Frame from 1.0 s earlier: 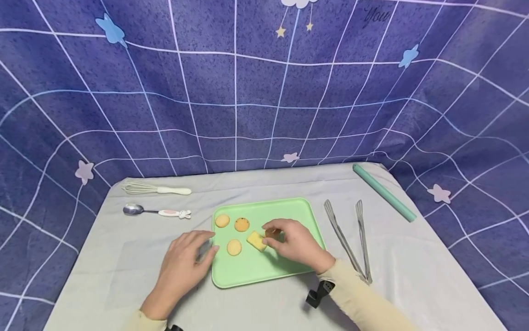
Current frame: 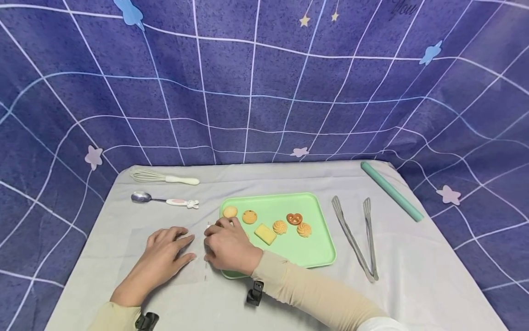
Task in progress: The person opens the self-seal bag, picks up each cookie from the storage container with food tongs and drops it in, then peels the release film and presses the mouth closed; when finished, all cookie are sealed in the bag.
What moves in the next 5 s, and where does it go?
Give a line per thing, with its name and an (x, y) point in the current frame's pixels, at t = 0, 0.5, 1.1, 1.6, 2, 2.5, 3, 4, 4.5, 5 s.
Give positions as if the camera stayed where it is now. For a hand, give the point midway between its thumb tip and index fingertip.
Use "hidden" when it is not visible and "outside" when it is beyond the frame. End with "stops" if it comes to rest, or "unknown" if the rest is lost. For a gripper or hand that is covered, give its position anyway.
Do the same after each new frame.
clear self-seal plastic bag: (168, 255) (169, 252) (173, 248) (173, 247) (176, 246) (181, 243) (183, 244) (191, 244) stops
left hand: (189, 247) (190, 247) (182, 239) (178, 235) (180, 239) (183, 237) (189, 235) (198, 237) stops
right hand: (201, 254) (203, 253) (203, 253) (203, 253) (225, 231) (355, 224) (358, 230) (363, 234) (366, 234) (355, 232)

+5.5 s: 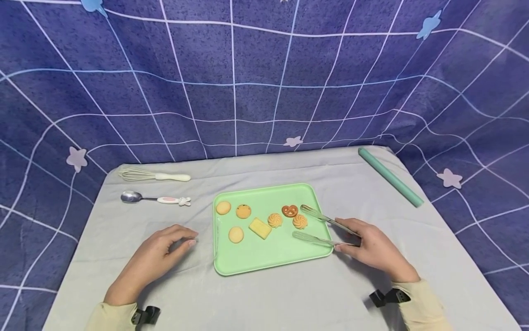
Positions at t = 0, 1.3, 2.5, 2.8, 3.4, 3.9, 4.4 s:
metal food tongs: (330, 232) (324, 230) (237, 235) (230, 235) (214, 239) (251, 227) (318, 212)
round swirl cookie: (300, 222) (297, 222) (211, 240) (205, 241) (194, 247) (195, 254) (195, 254)
right hand: (330, 233) (326, 234) (242, 235) (234, 234) (223, 235) (256, 226) (319, 216)

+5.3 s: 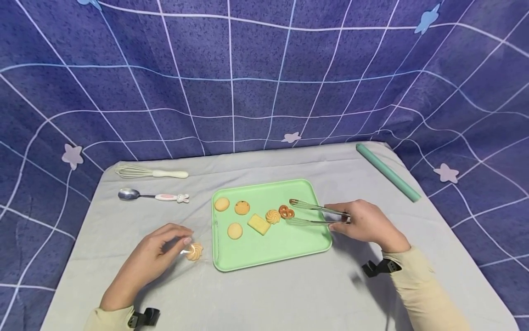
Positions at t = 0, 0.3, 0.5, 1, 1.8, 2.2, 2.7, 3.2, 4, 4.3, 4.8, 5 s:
metal food tongs: (320, 214) (314, 212) (315, 211) (322, 211) (317, 211) (318, 212) (318, 212) (318, 213) (263, 220) (232, 232) (216, 234) (214, 237)
brown pretzel-shaped cookie: (286, 212) (286, 211) (286, 209) (291, 208) (291, 208) (291, 208) (291, 208) (290, 210) (234, 224) (205, 236) (194, 236) (192, 238)
right hand: (322, 218) (315, 214) (316, 214) (325, 214) (320, 215) (321, 215) (321, 216) (321, 216) (268, 223) (239, 230) (224, 234) (221, 236)

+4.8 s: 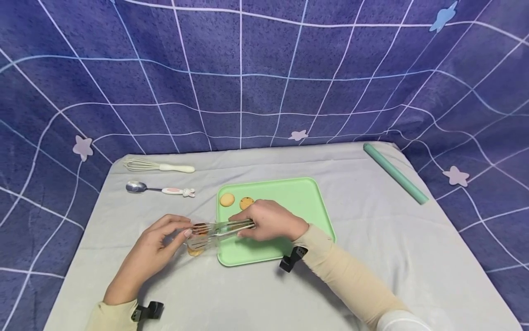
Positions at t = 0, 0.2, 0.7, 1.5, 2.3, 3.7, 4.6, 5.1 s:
metal food tongs: (222, 230) (219, 232) (210, 234) (273, 218) (313, 211) (305, 212) stops
brown pretzel-shaped cookie: (199, 231) (198, 233) (193, 239) (186, 248) stops
right hand: (229, 230) (226, 232) (214, 232) (276, 218) (315, 214) (307, 214) stops

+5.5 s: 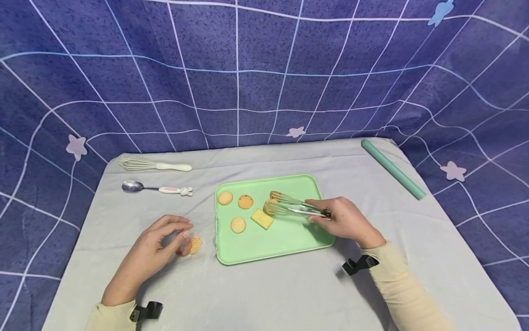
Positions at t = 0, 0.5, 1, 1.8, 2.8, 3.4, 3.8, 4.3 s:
metal food tongs: (298, 208) (254, 220) (228, 228) (231, 229) (268, 206) (262, 225) (241, 226) (231, 226)
round swirl cookie: (270, 207) (225, 222) (204, 239) (198, 238) (208, 232) stops
right hand: (301, 211) (259, 220) (234, 229) (236, 228) (270, 209) (266, 226) (245, 226) (241, 228)

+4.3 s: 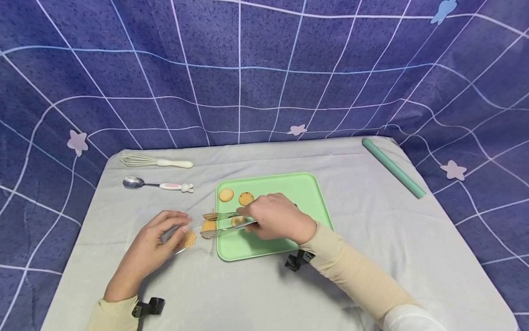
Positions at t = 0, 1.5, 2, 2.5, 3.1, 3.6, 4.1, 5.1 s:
metal food tongs: (232, 222) (231, 224) (287, 216) (297, 215) (294, 212) (292, 212) (261, 221) (215, 225)
round swirl cookie: (209, 227) (190, 228) (190, 228) (190, 228) (190, 228) (190, 228) (190, 228) hidden
rectangular yellow biscuit: (263, 216) (263, 216) (263, 216) (264, 214) (263, 211) (261, 212) (226, 225) (188, 224)
right hand: (242, 225) (234, 228) (287, 219) (299, 217) (297, 214) (294, 215) (266, 222) (221, 225)

